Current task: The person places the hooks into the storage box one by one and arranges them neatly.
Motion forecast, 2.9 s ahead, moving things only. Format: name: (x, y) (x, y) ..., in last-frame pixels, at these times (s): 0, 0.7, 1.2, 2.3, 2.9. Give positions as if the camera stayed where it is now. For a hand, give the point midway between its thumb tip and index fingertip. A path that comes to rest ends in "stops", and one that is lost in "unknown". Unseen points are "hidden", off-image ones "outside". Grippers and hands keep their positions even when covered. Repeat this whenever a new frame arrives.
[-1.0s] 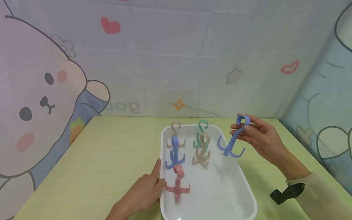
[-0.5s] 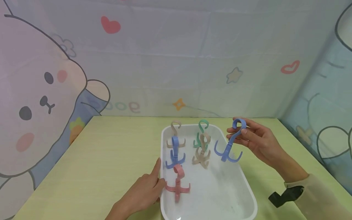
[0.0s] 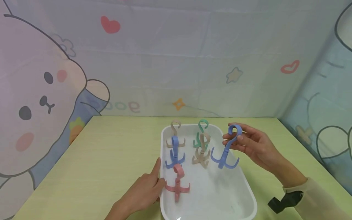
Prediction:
blue four-prong plastic hook: (226, 150) (222, 158) (219, 166) (214, 177) (213, 178)
right hand: (229, 132) (224, 140) (220, 148) (212, 159) (212, 161)

